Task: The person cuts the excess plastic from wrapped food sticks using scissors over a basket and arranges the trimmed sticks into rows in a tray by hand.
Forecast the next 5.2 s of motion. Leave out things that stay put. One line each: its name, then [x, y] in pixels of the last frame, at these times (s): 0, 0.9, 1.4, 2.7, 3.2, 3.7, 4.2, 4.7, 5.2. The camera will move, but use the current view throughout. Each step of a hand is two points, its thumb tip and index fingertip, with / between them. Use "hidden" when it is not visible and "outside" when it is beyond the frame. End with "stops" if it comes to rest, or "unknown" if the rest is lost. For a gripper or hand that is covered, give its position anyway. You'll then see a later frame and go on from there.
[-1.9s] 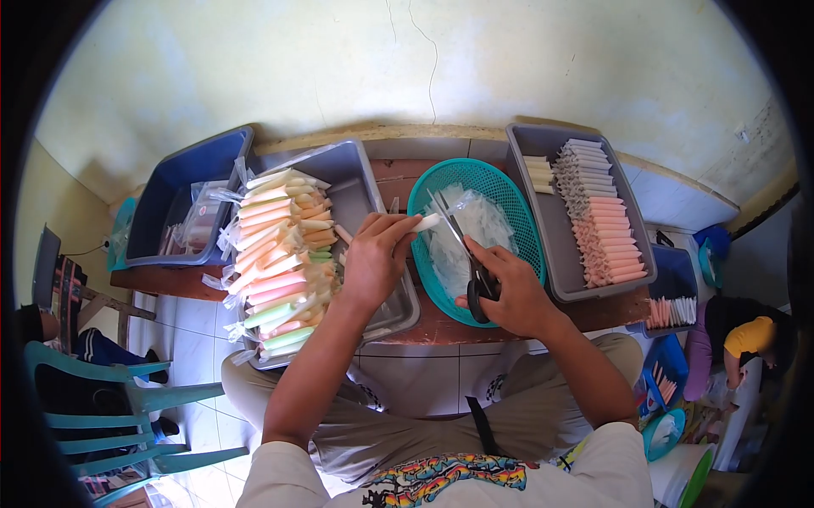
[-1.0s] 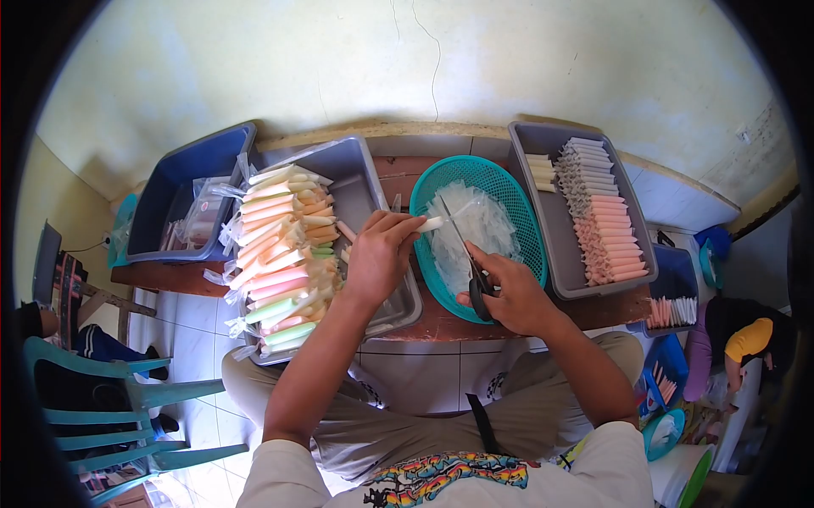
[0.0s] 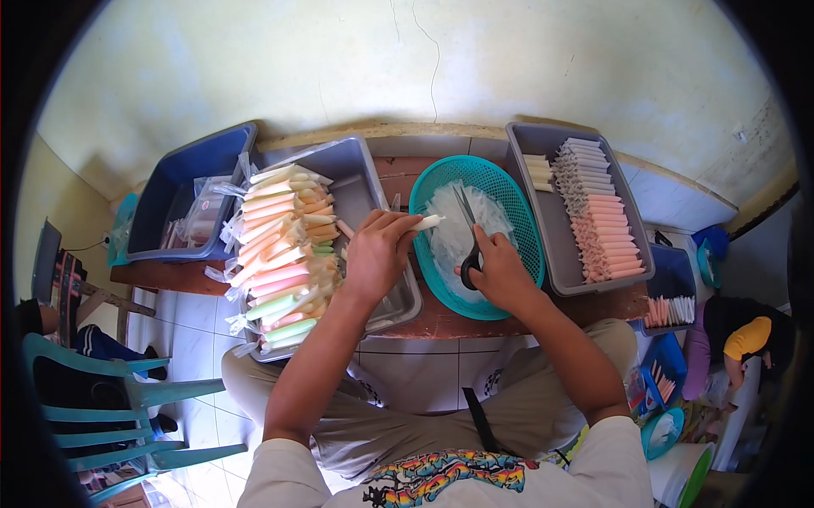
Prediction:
cream wrapped food stick: [418, 225] [424, 226] [444, 223] [548, 184] [537, 184] [536, 183] [539, 184] stops
left hand: [414, 235]/[419, 217] [420, 234]/[424, 217] [438, 235]/[441, 208] [551, 191]/[545, 166] [538, 190]/[529, 181] [537, 198]/[520, 187] [533, 195]/[521, 188] [534, 197]/[520, 189] [538, 181]/[538, 165]
right hand: [460, 272]/[478, 225] [468, 277]/[477, 235] [450, 256]/[459, 236] [570, 180]/[563, 176] [549, 176]/[544, 177] [544, 178]/[541, 178] [547, 178]/[544, 179] [548, 176]/[544, 177] [557, 166]/[550, 161]

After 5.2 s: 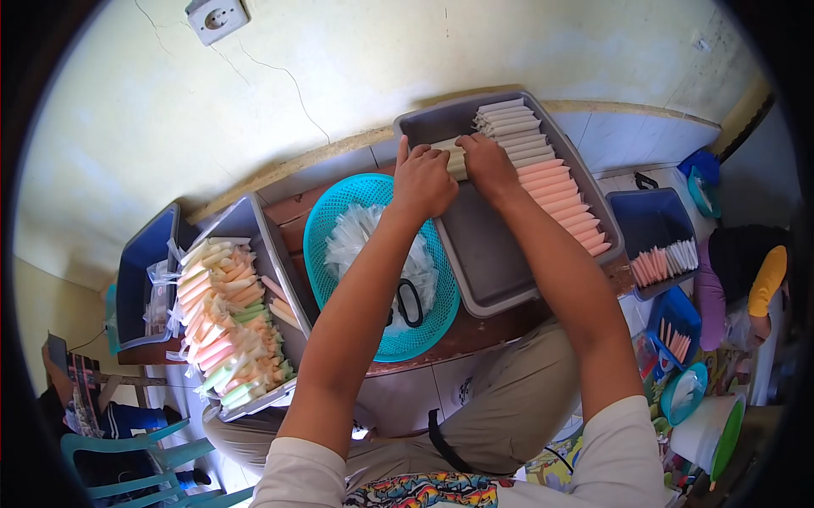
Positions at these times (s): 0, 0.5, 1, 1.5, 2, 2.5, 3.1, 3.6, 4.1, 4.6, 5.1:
cream wrapped food stick: [285, 307] [285, 307] [285, 307] [285, 307] [285, 307] [283, 311] [281, 316] [260, 313] [259, 304] [288, 280] [336, 255]
left hand: [444, 174]/[444, 154] [409, 178]/[407, 157] [307, 244]/[302, 220] [243, 299]/[242, 279] [256, 321]/[265, 311] [269, 325]/[272, 331] [274, 323]/[271, 317] [264, 325]/[257, 303] [256, 322]/[250, 305] [278, 302]/[275, 278] [326, 274]/[330, 254]
right hand: [467, 148]/[460, 143] [459, 157]/[452, 140] [357, 234]/[347, 212] [281, 303]/[263, 286] [287, 327]/[284, 317] [292, 325]/[298, 323] [270, 319]/[266, 312] [248, 315]/[241, 305] [258, 299]/[252, 283] [302, 271]/[294, 260] [356, 243]/[355, 235]

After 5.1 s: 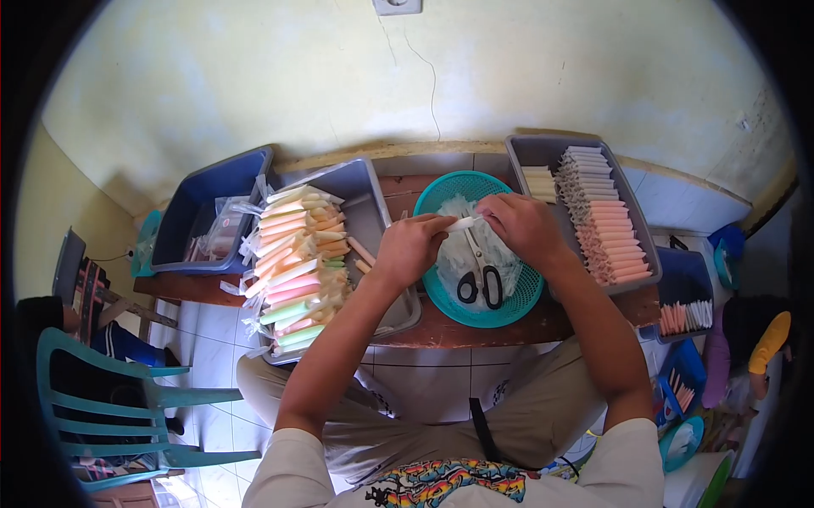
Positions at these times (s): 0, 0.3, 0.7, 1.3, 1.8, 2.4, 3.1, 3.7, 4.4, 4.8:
black-handled scissors: [480, 263] [480, 263] [475, 258] [478, 255] [492, 251] [481, 253] [480, 254] [482, 265] [481, 259] [476, 258]
cream wrapped food stick: [455, 225] [447, 224] [441, 225] [437, 218] [434, 213] [437, 215] [439, 221] [438, 223] [441, 221] [445, 223]
left hand: [444, 238]/[453, 222] [437, 235]/[444, 220] [429, 234]/[435, 220] unknown
right hand: [487, 215]/[487, 209] [495, 217]/[497, 211] [473, 288]/[482, 250] [470, 287]/[484, 244] [483, 289]/[495, 237] [464, 292]/[477, 229] [463, 287]/[477, 230] [467, 288]/[477, 242] stops

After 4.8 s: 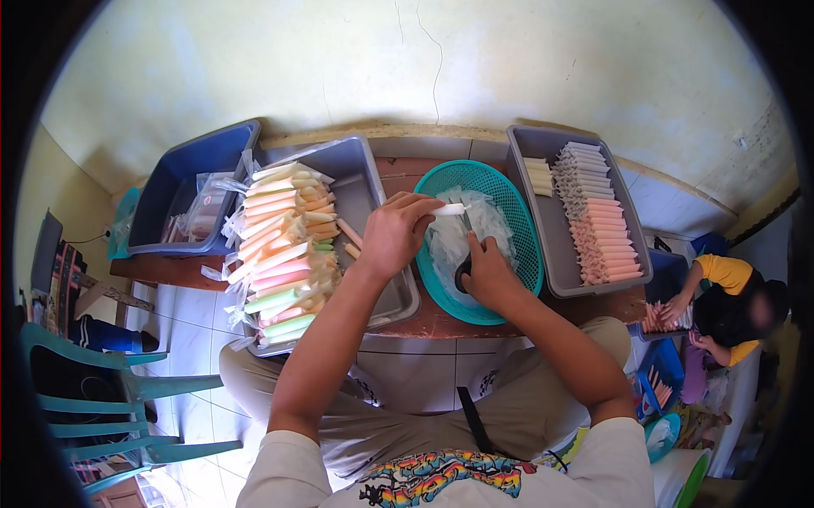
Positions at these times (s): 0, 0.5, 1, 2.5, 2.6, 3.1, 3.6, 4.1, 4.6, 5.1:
cream wrapped food stick: [443, 210] [449, 213] [476, 207] [537, 193] [537, 195] [539, 196] [541, 196] [540, 195] [547, 198] [547, 198]
left hand: [430, 218]/[439, 203] [438, 222]/[451, 201] [473, 219]/[481, 196] [531, 194]/[528, 192] [531, 197]/[525, 194] [533, 202]/[524, 199] [531, 205]/[522, 201] [531, 205]/[522, 200] [537, 189]/[539, 184] [535, 189]/[537, 175]
right hand: [463, 277]/[474, 233] [463, 276]/[472, 234] [487, 239]/[490, 215] [549, 191]/[545, 193] [544, 192]/[541, 194] [548, 191]/[545, 192] [552, 189]/[548, 192] [550, 195]/[546, 196] [562, 200]/[554, 192] [569, 198]/[567, 186]

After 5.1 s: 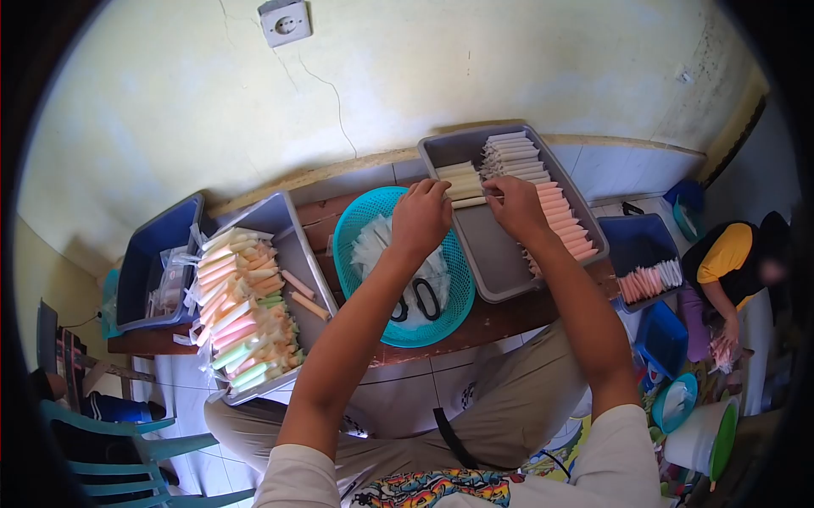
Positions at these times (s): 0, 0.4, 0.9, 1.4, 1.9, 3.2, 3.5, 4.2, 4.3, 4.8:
cream wrapped food stick: hidden [227, 317] [227, 317] [227, 317] [221, 322] [335, 245] [369, 229] [372, 248] [371, 248] [367, 254]
left hand: [446, 198]/[446, 184] [390, 225]/[385, 207] [282, 271]/[277, 255] [220, 322]/[214, 307] [215, 334]/[209, 321] [333, 250]/[325, 229] [372, 239]/[367, 224] [378, 258]/[374, 235] [375, 259]/[373, 236] [367, 268]/[369, 241]
right hand: [489, 196]/[485, 184] [428, 225]/[422, 207] [342, 281]/[329, 265] [248, 316]/[236, 302] [236, 319]/[230, 312] [350, 262]/[346, 251] [389, 237]/[384, 224] [395, 225]/[397, 231] stops

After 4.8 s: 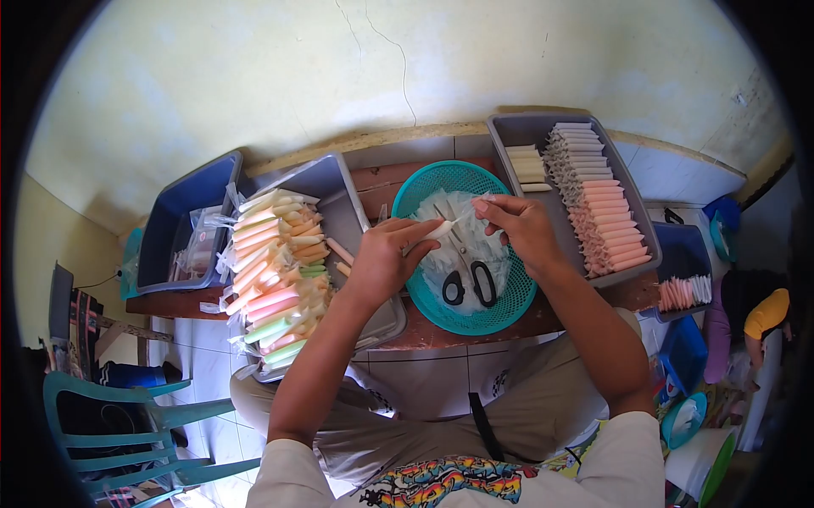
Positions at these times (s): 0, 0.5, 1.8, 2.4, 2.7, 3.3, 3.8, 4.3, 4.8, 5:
cream wrapped food stick: [436, 232] [425, 228] [407, 221] [390, 210] [397, 214] [406, 220] [412, 225] stops
left hand: [435, 247]/[442, 219] [426, 243]/[429, 214] [412, 233]/[409, 210] [394, 218]/[390, 195] [400, 223]/[397, 201] unknown
right hand: [475, 206]/[473, 206] [475, 205]/[467, 198] [463, 289]/[473, 248] [461, 306]/[472, 245] [448, 309]/[450, 236] [438, 294]/[450, 228] [438, 294]/[453, 231] stops

